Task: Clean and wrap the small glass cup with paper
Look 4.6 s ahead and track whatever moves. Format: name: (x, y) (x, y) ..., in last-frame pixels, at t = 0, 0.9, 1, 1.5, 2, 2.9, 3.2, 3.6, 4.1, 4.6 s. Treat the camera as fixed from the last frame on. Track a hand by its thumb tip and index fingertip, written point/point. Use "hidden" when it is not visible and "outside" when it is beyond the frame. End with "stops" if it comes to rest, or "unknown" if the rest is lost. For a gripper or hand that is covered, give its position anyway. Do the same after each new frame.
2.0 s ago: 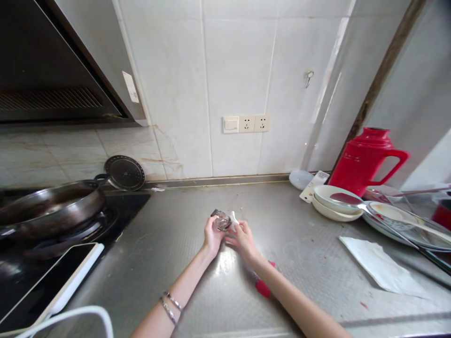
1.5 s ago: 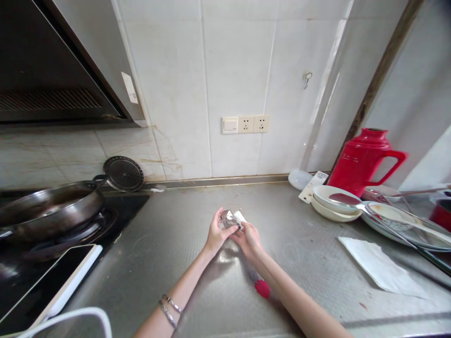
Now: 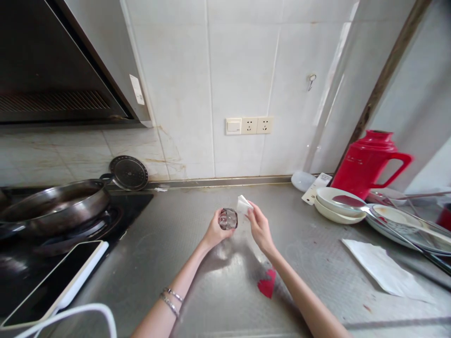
small folded white tissue: (243, 205) (222, 208) (226, 208) (227, 208) (228, 207) (230, 207) (223, 217) (224, 215) (228, 211) (228, 201)
left hand: (235, 231)/(226, 211) (230, 228)/(223, 210) (230, 227)/(222, 210) (230, 228)/(223, 209) (234, 229)/(228, 210) (233, 224)/(231, 212) (238, 227)/(236, 218) (238, 228)/(235, 214) (239, 231)/(236, 213) (231, 217)/(229, 212)
right hand: (247, 211)/(244, 203) (229, 217)/(225, 212) (231, 216)/(227, 211) (232, 216)/(227, 211) (233, 213)/(229, 209) (235, 212)/(231, 208) (229, 222)/(223, 220) (230, 219)/(225, 216) (234, 214)/(229, 212) (231, 231)/(230, 203)

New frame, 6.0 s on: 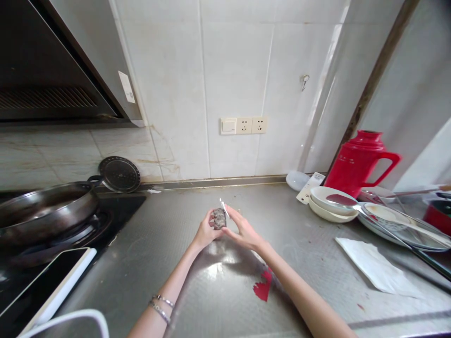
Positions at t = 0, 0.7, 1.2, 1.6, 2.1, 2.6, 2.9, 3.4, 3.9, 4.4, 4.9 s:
small folded white tissue: (224, 207) (217, 214) (218, 215) (220, 214) (221, 211) (222, 213) (222, 213) (223, 211) (224, 210) (222, 213) (224, 208)
left hand: (228, 230)/(219, 211) (229, 235)/(223, 215) stops
right hand: (224, 230)/(223, 208) (224, 231)/(218, 215) (225, 229)/(219, 215) (228, 222)/(220, 215) (229, 221)/(222, 212) (229, 222)/(221, 216) (230, 222)/(221, 216) (230, 215)/(223, 212) (230, 216)/(225, 211) (228, 218)/(223, 214) (231, 218)/(224, 208)

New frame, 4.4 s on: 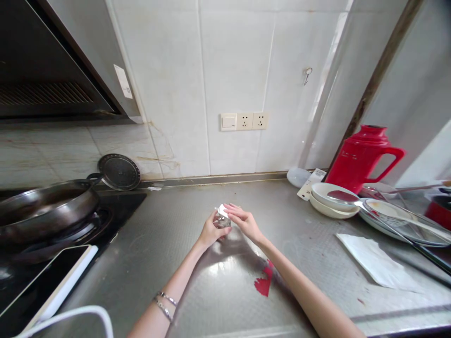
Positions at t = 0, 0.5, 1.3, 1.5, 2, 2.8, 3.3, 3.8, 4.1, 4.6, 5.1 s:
left hand: (232, 228)/(225, 212) (232, 226)/(224, 212) (232, 233)/(223, 211) (232, 232)/(223, 210) (232, 235)/(226, 211) stops
right hand: (229, 215)/(223, 210) (231, 215)/(224, 205) (226, 226)/(223, 207) (226, 227)/(223, 207) (229, 220)/(224, 208) (228, 222)/(219, 214) (227, 219)/(219, 214) (227, 218)/(220, 214) (230, 212)/(224, 210) (227, 219)/(220, 218) (230, 213)/(225, 211)

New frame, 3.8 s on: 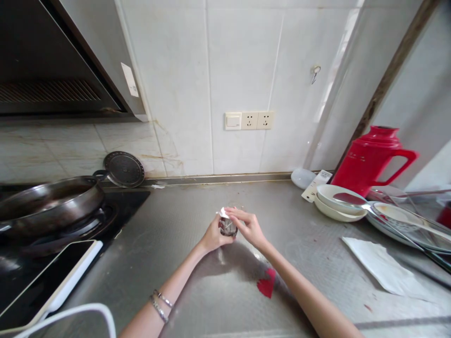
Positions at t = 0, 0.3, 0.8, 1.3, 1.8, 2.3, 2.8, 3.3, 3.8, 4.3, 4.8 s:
small folded white tissue: (224, 213) (229, 208) (226, 214) (230, 209) (231, 207) (229, 208) (225, 204) (225, 205) (220, 214) (221, 220) (222, 218)
left hand: (235, 239)/(232, 214) (233, 234)/(227, 211) (236, 237)/(232, 215) (236, 236)/(230, 213) (234, 230)/(230, 212) (236, 233)/(231, 212) (228, 220)/(228, 214) (232, 237)/(224, 208) (231, 235)/(226, 211) (234, 237)/(232, 214) (232, 235)/(228, 212)
right hand: (231, 218)/(224, 214) (235, 212)/(228, 209) (231, 219)/(225, 217) (234, 212)/(229, 210) (234, 213)/(229, 208) (237, 211)/(227, 209) (224, 233)/(226, 204) (222, 228)/(224, 205) (226, 231)/(220, 213) (227, 229)/(219, 219) (229, 228)/(221, 217)

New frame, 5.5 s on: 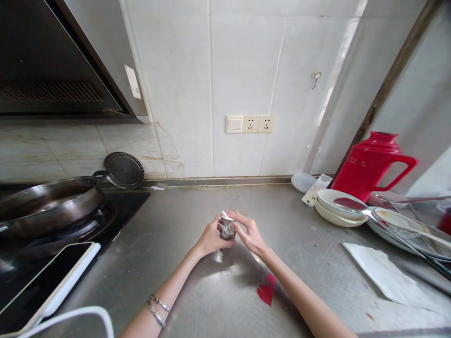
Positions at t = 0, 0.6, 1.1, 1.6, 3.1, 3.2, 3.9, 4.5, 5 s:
small glass cup: (226, 229) (226, 228) (224, 228) (221, 222) (224, 222) (224, 222) (225, 226) stops
small folded white tissue: (226, 216) (228, 216) (223, 220) (224, 214) (229, 207) (228, 208) (222, 215) stops
left hand: (234, 243)/(229, 216) (235, 244)/(231, 218) (234, 239)/(230, 217) (231, 231)/(226, 214) (231, 244)/(226, 210) (233, 245)/(224, 209) (233, 239)/(226, 215) stops
right hand: (232, 225)/(224, 216) (233, 223)/(224, 217) (229, 228)/(221, 221) (233, 219)/(224, 213) (225, 236)/(225, 209) (225, 235)/(225, 211) (226, 236)/(222, 214) (229, 233)/(223, 214) (229, 232)/(223, 213)

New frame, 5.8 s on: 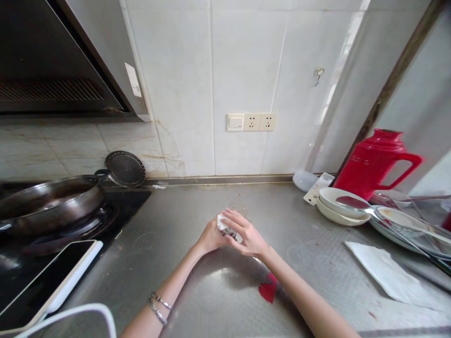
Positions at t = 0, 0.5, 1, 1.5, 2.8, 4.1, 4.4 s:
small glass cup: (227, 231) (225, 229) (223, 223) (222, 223) (223, 219) stops
small folded white tissue: (221, 223) (219, 223) (222, 215) (222, 217) (221, 221) (232, 209) (231, 208)
left hand: (236, 239)/(234, 218) (235, 236)/(232, 215) (234, 231)/(228, 212) (235, 231)/(230, 214) (236, 228)/(231, 224) unknown
right hand: (228, 236)/(220, 219) (227, 237)/(218, 219) (228, 233)/(223, 212) (229, 230)/(222, 213) (231, 229)/(221, 217) (229, 224)/(225, 213) (229, 220)/(225, 210)

